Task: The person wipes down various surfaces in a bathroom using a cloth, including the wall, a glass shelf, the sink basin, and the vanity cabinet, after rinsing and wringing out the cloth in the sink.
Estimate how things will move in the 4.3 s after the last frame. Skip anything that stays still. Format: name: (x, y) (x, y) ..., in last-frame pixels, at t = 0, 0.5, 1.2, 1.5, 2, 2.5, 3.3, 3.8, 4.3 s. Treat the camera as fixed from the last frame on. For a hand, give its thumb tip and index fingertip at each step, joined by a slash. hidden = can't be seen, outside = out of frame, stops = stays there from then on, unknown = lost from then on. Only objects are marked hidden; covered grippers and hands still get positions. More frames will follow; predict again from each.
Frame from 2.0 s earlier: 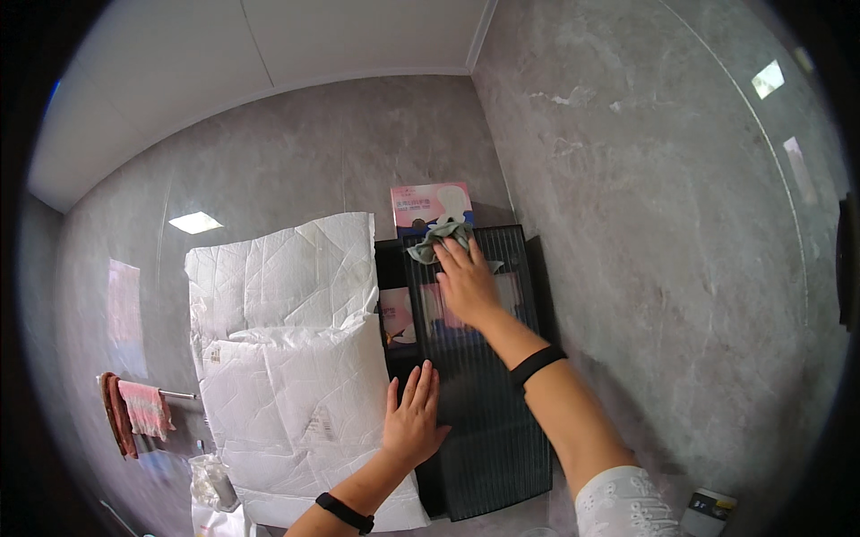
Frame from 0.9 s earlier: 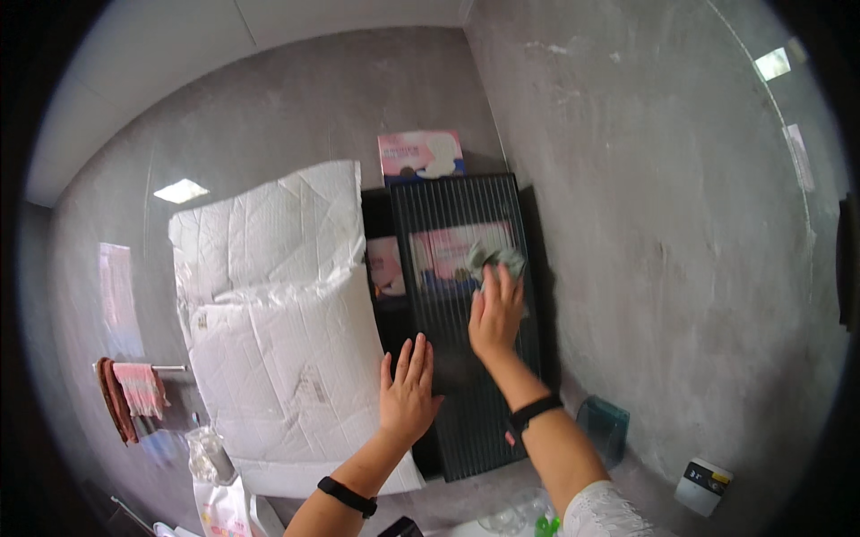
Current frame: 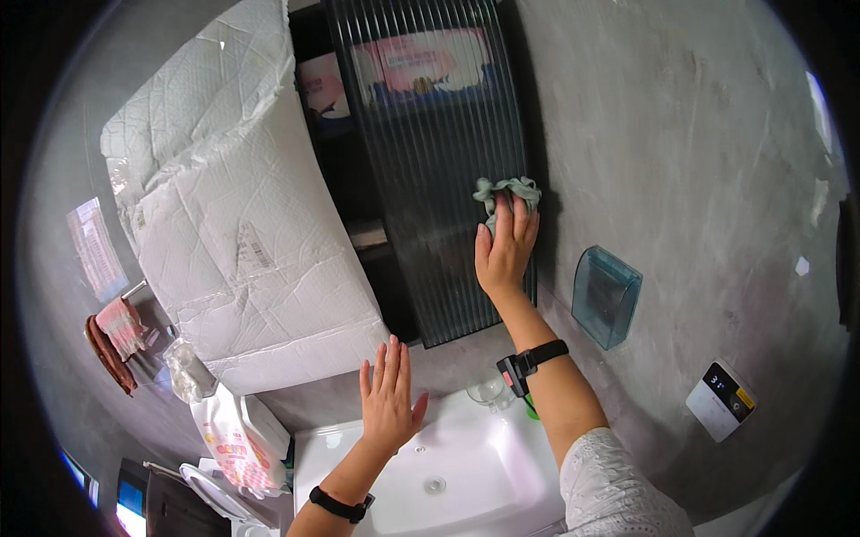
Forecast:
gray-green cleaning cloth: (507, 197) (487, 245) (415, 355) (405, 504) outside outside (324, 445) (309, 479) outside
left hand: (423, 398)/(402, 348) (435, 409)/(417, 359) (427, 474)/(403, 434) (429, 524)/(389, 494) outside/(341, 532) (300, 536)/(282, 517) (303, 515)/(287, 497) (296, 527)/(282, 510) outside/(270, 528)
right hand: (476, 234)/(493, 206) (479, 275)/(484, 251) (439, 378)/(421, 363) (414, 502)/(400, 498) outside/(332, 530) outside (333, 456)/(320, 443) (318, 474)/(305, 462) (328, 533)/(307, 519)

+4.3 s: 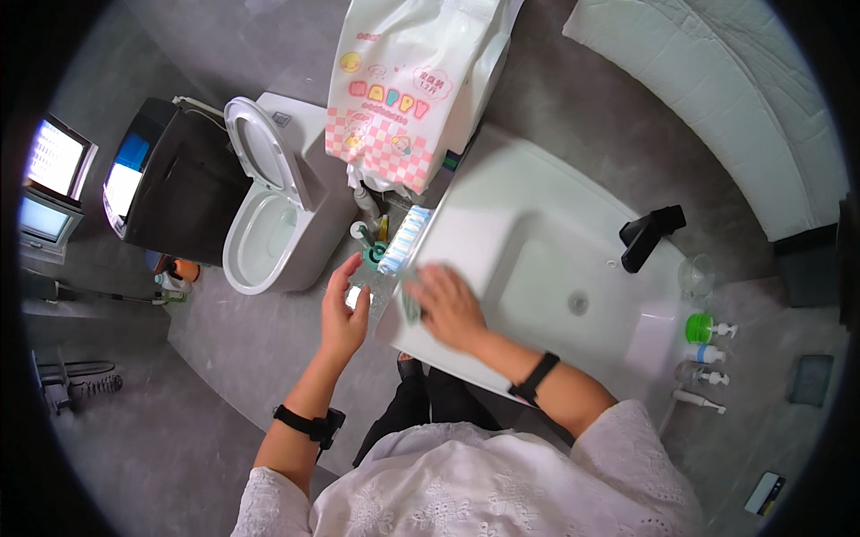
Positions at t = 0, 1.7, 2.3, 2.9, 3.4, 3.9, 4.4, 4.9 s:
gray-green cleaning cloth: (413, 302) (603, 424) (609, 405) (617, 405) (593, 400) (565, 385) (536, 372) (548, 394)
left hand: (365, 292)/(356, 257) (541, 423)/(567, 424) (541, 392)/(567, 395) (530, 385)/(558, 389) (518, 384)/(546, 383) (510, 389)/(537, 385) (493, 381)/(516, 372) (477, 381)/(495, 375)
right hand: (428, 290)/(417, 259) (589, 418)/(602, 422) (610, 404)/(623, 416) (598, 393)/(610, 398) (583, 387)/(596, 394) (569, 384)/(579, 390) (527, 366)/(551, 374) (544, 398)/(564, 404)

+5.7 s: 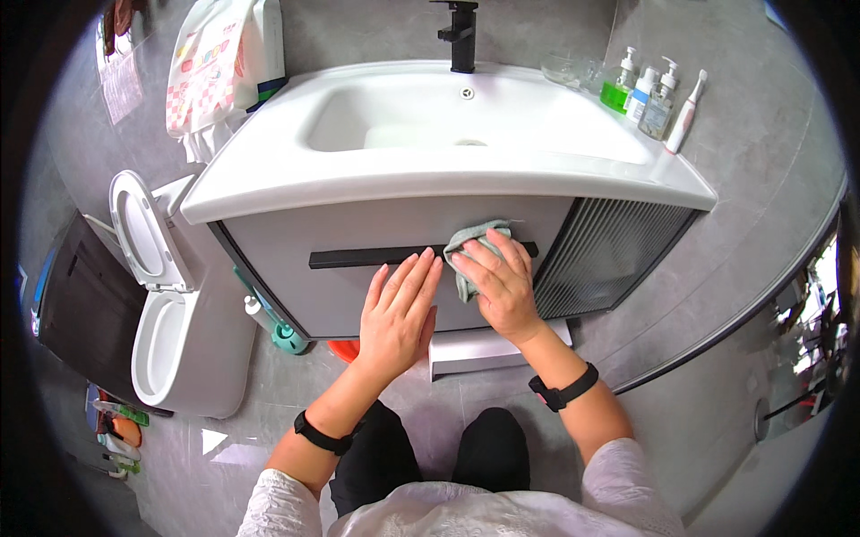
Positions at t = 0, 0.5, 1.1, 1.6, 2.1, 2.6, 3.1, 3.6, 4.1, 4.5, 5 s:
gray-green cleaning cloth: (474, 254) (391, 265) (261, 265) (279, 242) (256, 224) (227, 229) (303, 302) (396, 324) (460, 317) (477, 325) (393, 332)
left hand: (425, 310)/(437, 261) (376, 327)/(355, 273) (306, 323)/(253, 282) (279, 315)/(226, 280) (276, 322)/(218, 289) (274, 328)/(217, 298) (281, 346)/(231, 321) (349, 358)/(346, 326) (405, 362)/(416, 347) (429, 369)/(440, 357) (389, 382)/(395, 367)
right hand: (477, 274)/(460, 257) (407, 272)/(394, 251) (278, 279)/(267, 268) (277, 271)/(249, 247) (278, 246)/(255, 227) (259, 261)/(230, 239) (328, 318)/(303, 305) (423, 331)/(399, 324) (480, 326)/(458, 317) (492, 337)/(474, 326) (406, 346)/(385, 337)

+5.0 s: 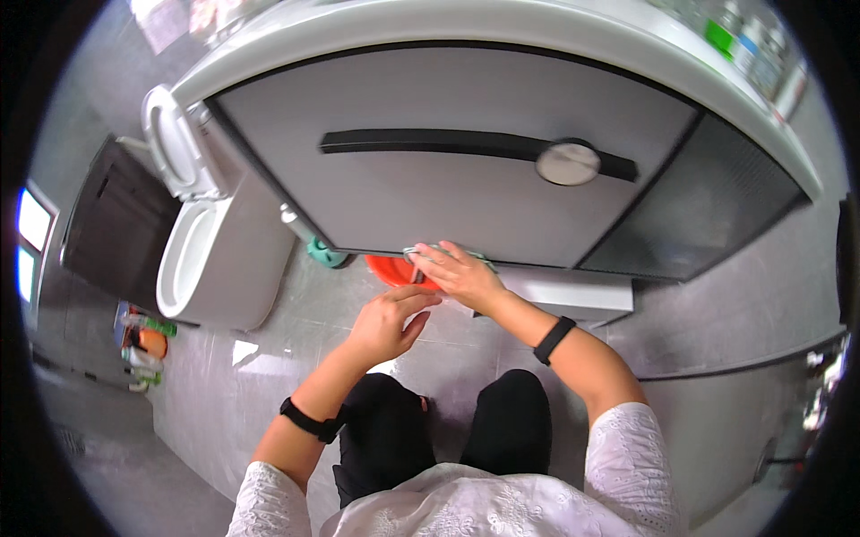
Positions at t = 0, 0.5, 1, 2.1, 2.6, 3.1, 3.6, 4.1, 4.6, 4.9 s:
gray-green cleaning cloth: (435, 255) (371, 254) (561, 271) (635, 279) (728, 348) (753, 318) (826, 257) (723, 331) (704, 380) (699, 370)
left hand: (418, 315)/(429, 298) (356, 305)/(356, 281) (506, 296)/(519, 272) (549, 331)/(565, 317) (626, 357)/(644, 344) (660, 370)/(679, 357) (677, 360)/(692, 349) (637, 371)/(651, 364) (620, 377)/(634, 372) (611, 379)/(624, 373)
right hand: (448, 274)/(425, 260) (365, 267)/(339, 251) (568, 291)/(559, 271) (625, 284)/(655, 277) (716, 374)/(725, 340) (759, 334)/(770, 306) (814, 290)/(827, 260) (710, 300)/(719, 277) (690, 366)/(699, 347) (675, 358)/(682, 343)

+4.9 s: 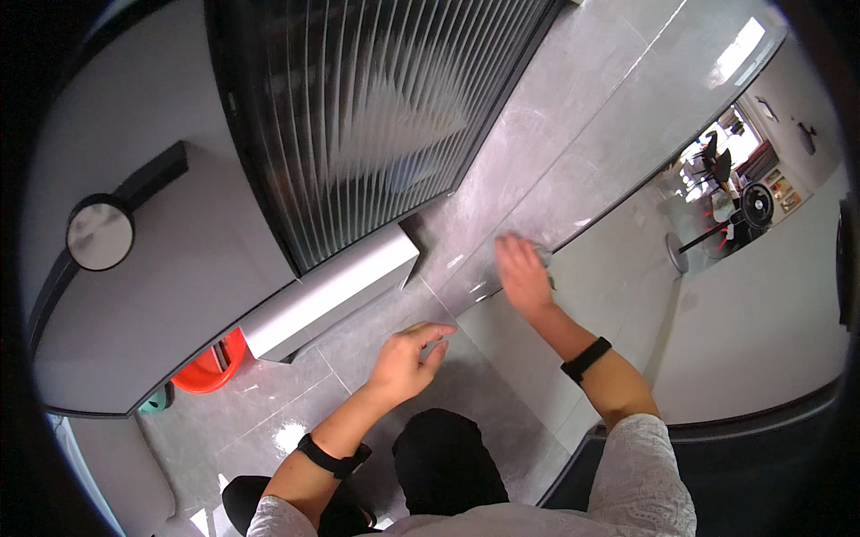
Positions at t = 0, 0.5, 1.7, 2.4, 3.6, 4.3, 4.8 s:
gray-green cleaning cloth: (539, 260) (485, 277) (495, 269) (477, 272) (418, 367) (422, 351) outside
left hand: (440, 347)/(450, 331) (424, 355)/(433, 340) (404, 358)/(411, 345) (421, 371)/(429, 359) (399, 393)/(402, 380) (427, 375)/(376, 323) unknown
right hand: (503, 267)/(499, 249) (461, 287)/(458, 277) (465, 269)/(465, 253) (455, 276)/(450, 263) (424, 364)/(414, 356) (435, 337)/(403, 333) (538, 361)/(300, 329)

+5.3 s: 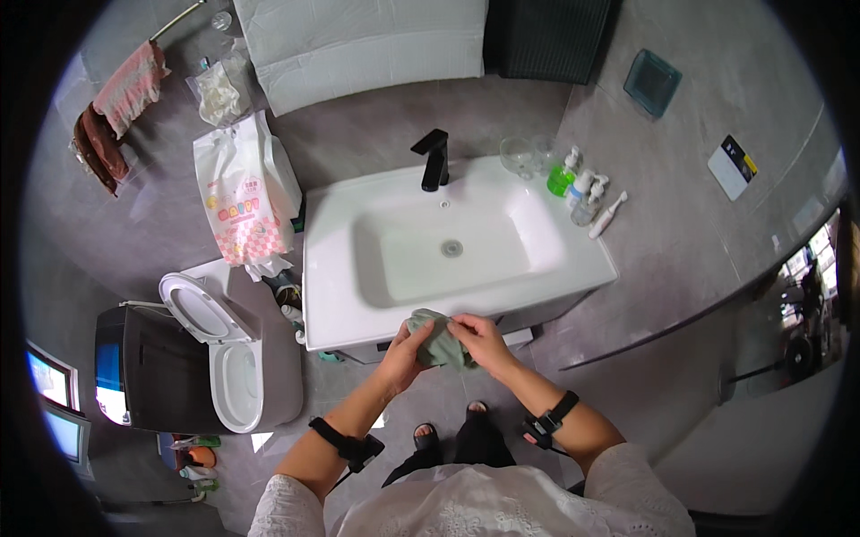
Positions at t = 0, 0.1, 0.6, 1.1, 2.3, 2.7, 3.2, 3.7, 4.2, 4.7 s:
gray-green cleaning cloth: (438, 340) (438, 319) (420, 254) (416, 272) (437, 278) (436, 280) (440, 274) (430, 263) (444, 273) (444, 276)
left hand: (429, 323)/(432, 319) (426, 305)/(432, 303) (402, 242)/(407, 242) (409, 254)/(412, 258) (429, 256)/(444, 262) (429, 272)/(419, 265) (428, 257)/(437, 266) (420, 250)/(435, 257) (421, 259)/(423, 271) (437, 258)/(451, 263)
right hand: (448, 325)/(445, 325) (446, 303)/(446, 304) (439, 209)/(431, 211) (428, 228)/(424, 236) (433, 257)/(439, 257) (443, 272)/(445, 261) (440, 254)/(450, 256) (411, 274)/(417, 274) (467, 251)/(475, 248) (431, 264)/(438, 264)

